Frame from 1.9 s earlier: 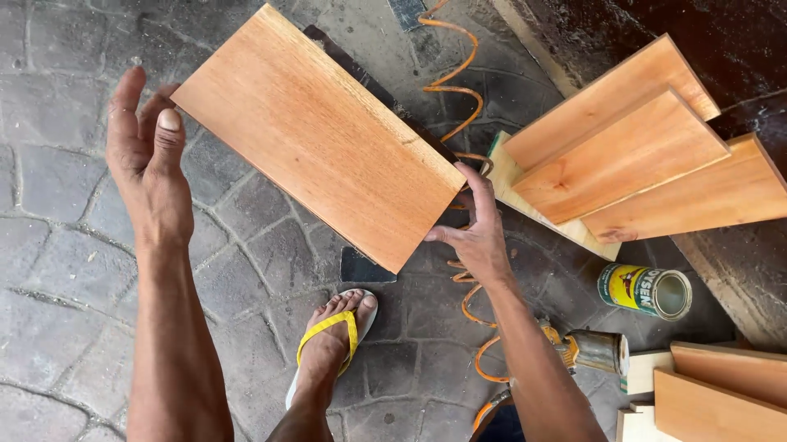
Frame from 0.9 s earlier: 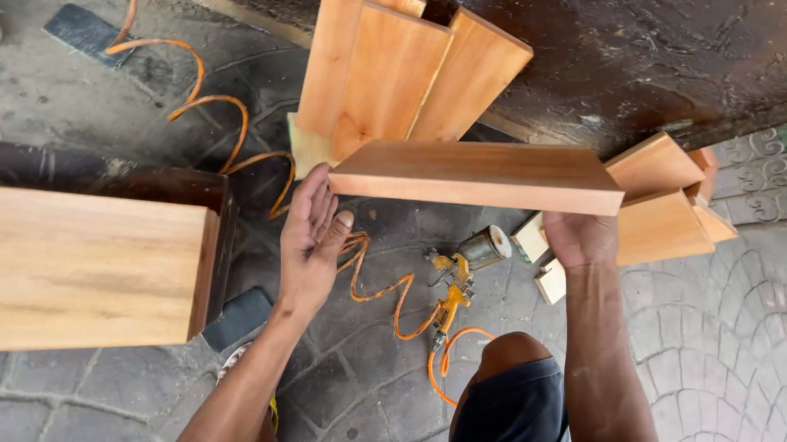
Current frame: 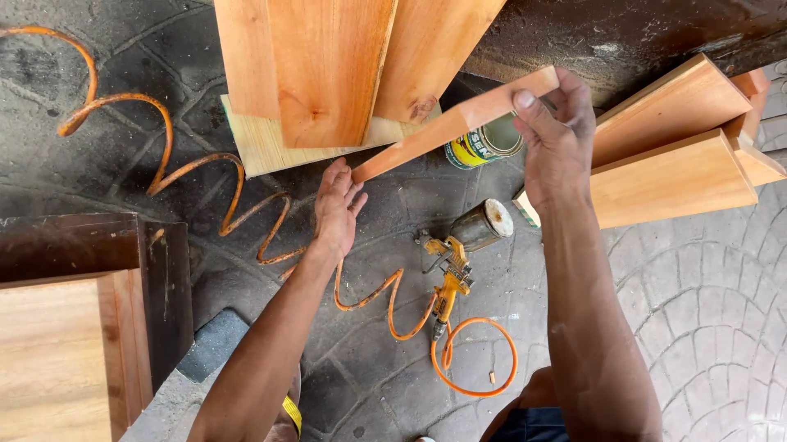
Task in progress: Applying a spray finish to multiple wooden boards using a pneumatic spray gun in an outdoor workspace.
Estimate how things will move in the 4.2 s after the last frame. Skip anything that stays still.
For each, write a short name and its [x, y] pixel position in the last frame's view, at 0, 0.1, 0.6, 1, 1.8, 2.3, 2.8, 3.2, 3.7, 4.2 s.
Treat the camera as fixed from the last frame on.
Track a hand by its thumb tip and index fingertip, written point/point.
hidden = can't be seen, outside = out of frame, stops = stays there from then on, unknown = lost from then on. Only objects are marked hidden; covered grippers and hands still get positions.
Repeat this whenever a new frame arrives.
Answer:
reddish wooden board: [457, 122] [469, 127] [509, 216] [664, 196] [673, 300] [665, 250] [658, 235] [659, 228] stops
yellow spray gun with metal cup: [460, 252] [460, 252] [460, 252] [460, 252] [460, 252] [460, 252] [460, 252] [460, 252] [460, 252] [480, 274]
left hand: [345, 171]/[346, 160] [351, 168]/[350, 157] [369, 209]/[367, 186] [461, 174]/[457, 152] [594, 246]/[560, 238] [587, 228]/[559, 227] [586, 228]/[562, 229] [579, 225]/[556, 230] [512, 248]/[508, 180] [513, 273]/[519, 186]
right hand: [522, 93]/[546, 73] [534, 99]/[558, 82] [623, 221]/[640, 198] outside [768, 347]/[786, 331] [763, 268]/[771, 252] [764, 227]/[737, 220] [775, 218]/[746, 218] [533, 313]/[526, 299] [450, 318]/[445, 269]

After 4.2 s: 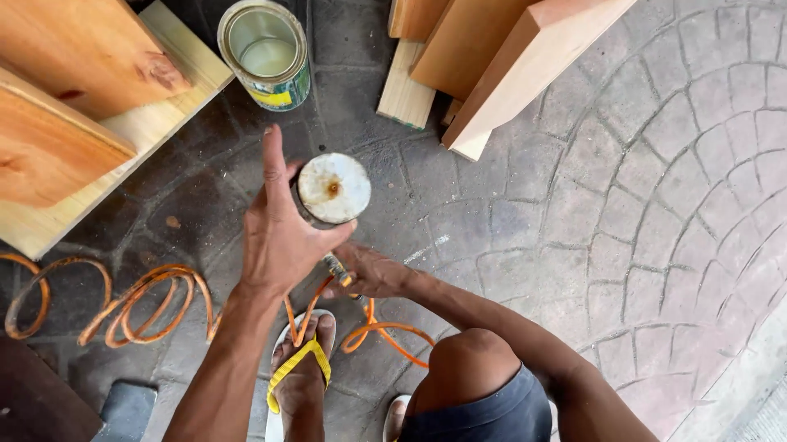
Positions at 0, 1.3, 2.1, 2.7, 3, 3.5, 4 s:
yellow spray gun with metal cup: [332, 233] [778, 159] [736, 193] [769, 217] [537, 221] [571, 211] [683, 254]
orange coiled air hose: [160, 304] [298, 301] [290, 291] [291, 294] [288, 286] [285, 291] [280, 283]
left hand: [349, 223]/[270, 125] [401, 337]/[411, 332] [383, 324]/[391, 315] [379, 327]/[389, 314] [367, 326]/[373, 311] [368, 327]/[369, 310] [410, 255]/[417, 219]
right hand: [321, 296]/[307, 239] [694, 187]/[664, 203] [652, 216]/[621, 228] [655, 235]/[644, 222] [501, 248]/[498, 270] [505, 235]/[497, 253] [592, 294]/[588, 256]

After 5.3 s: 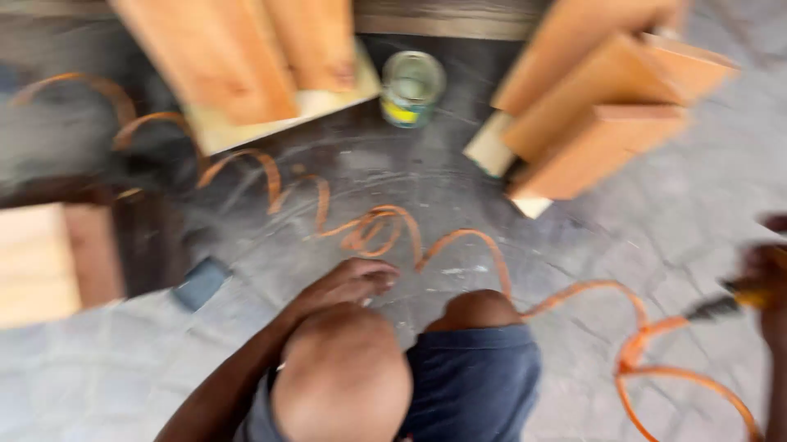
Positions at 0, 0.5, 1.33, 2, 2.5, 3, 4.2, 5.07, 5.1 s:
yellow spray gun with metal cup: [760, 292] [479, 153] [107, 273] outside outside outside [4, 367] [52, 342] [80, 317]
orange coiled air hose: [379, 231] [316, 224] [113, 265] outside [29, 350] [22, 358] [15, 361] [30, 346] [50, 331]
left hand: [393, 282]/[402, 277] [238, 295]/[256, 274] [20, 322]/[31, 361] [47, 304]/[93, 297] [133, 428]/[183, 382] [190, 417]/[225, 386] [179, 354]/[189, 353] outside outside
right hand: [780, 242]/[766, 221] [471, 210]/[448, 186] [133, 344]/[135, 319] outside outside outside [22, 372]/[33, 390] [26, 365]/[72, 315] [46, 341]/[93, 291]

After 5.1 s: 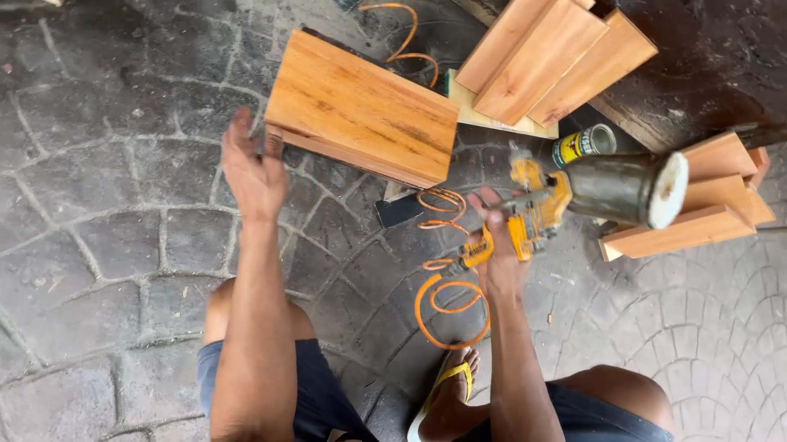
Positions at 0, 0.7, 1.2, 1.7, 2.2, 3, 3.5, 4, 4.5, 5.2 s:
wooden board with dark streaks: [363, 108] [363, 108] [363, 108] [342, 114] [366, 102] [593, 111] [530, 111] [515, 81] [512, 55] [517, 52]
yellow spray gun with metal cup: [559, 206] [523, 194] [500, 99] [456, 93] [474, 104] [735, 176] [651, 121] [628, 74] [619, 39] [645, 98]
orange coiled air hose: [443, 209] [566, 183] [529, 169] [492, 169] [502, 169] [576, 158] [541, 130] [532, 119] [520, 121] [521, 132]
left hand: [270, 126]/[245, 108] [271, 140]/[241, 115] [244, 111]/[215, 121] [229, 108]/[209, 112] [257, 114]/[253, 110] [506, 38]/[495, 48] [461, 76]/[439, 84] [458, 79]/[447, 84] [460, 65]/[434, 84] [458, 48]/[431, 66]
right hand: [492, 214]/[513, 194] [529, 232]/[520, 223] [481, 138]/[486, 106] [434, 129]/[439, 104] [452, 135]/[439, 123] [686, 171]/[695, 160] [604, 124]/[609, 116] [584, 79]/[584, 75] [581, 46]/[581, 40] [609, 110]/[612, 101]

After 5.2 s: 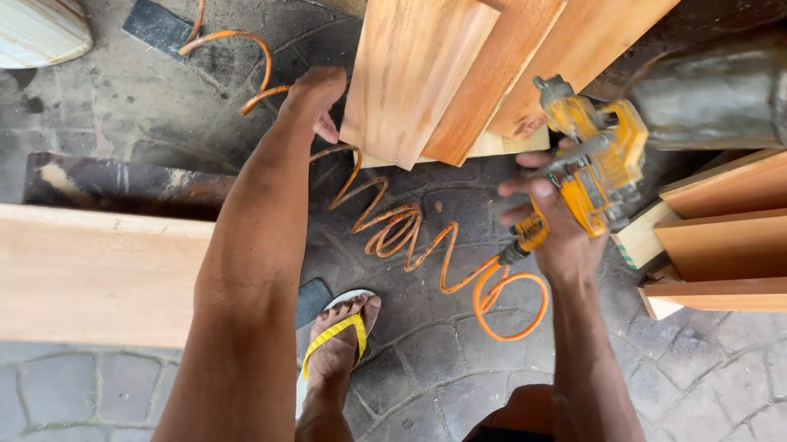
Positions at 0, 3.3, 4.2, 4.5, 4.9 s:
yellow spray gun with metal cup: [621, 141] outside [185, 423] outside outside
orange coiled air hose: [393, 231] outside [159, 430] outside outside
left hand: [333, 76]/[316, 104] outside [211, 428]/[218, 430] [204, 439]/[212, 436] [208, 441]/[218, 438]
right hand: [540, 180]/[564, 144] outside [161, 417]/[180, 414] outside outside

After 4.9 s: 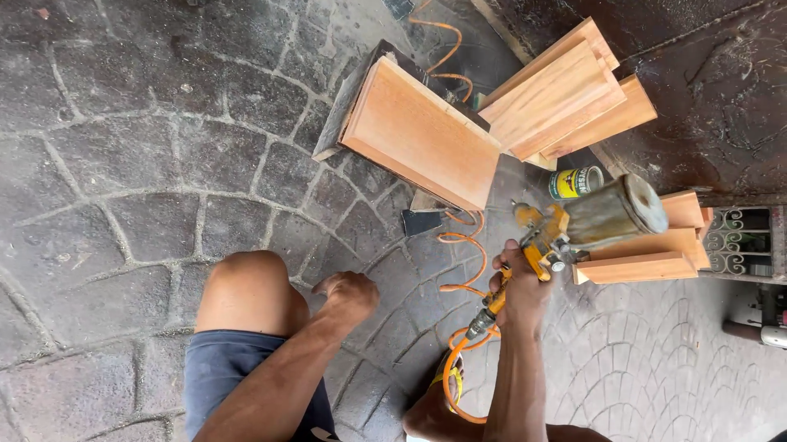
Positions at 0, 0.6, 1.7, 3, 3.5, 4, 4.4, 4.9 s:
wooden board with pale edge: [424, 133] [424, 133] [424, 133] [414, 131] [406, 141] [432, 171] [451, 218] [445, 172]
yellow spray gun with metal cup: [556, 233] [486, 203] [561, 300] [527, 127] [526, 144] [565, 189] [586, 218] [552, 179]
orange coiled air hose: [462, 239] [403, 269] [504, 230] [525, 203] [513, 217] [496, 161] [507, 175] [519, 164]
left hand: [350, 302]/[346, 305] [361, 348]/[365, 338] [399, 272]/[384, 266] [372, 108]/[346, 125] [369, 129]/[347, 137] [365, 181]/[354, 170] [341, 248]/[350, 221] [363, 172]/[359, 142]
right hand: [513, 240]/[506, 254] [447, 235]/[445, 223] [538, 343]/[523, 317] [508, 162]/[491, 146] [505, 170]/[500, 149] [542, 204]/[521, 186] [557, 229]/[559, 212] [538, 194]/[519, 181]

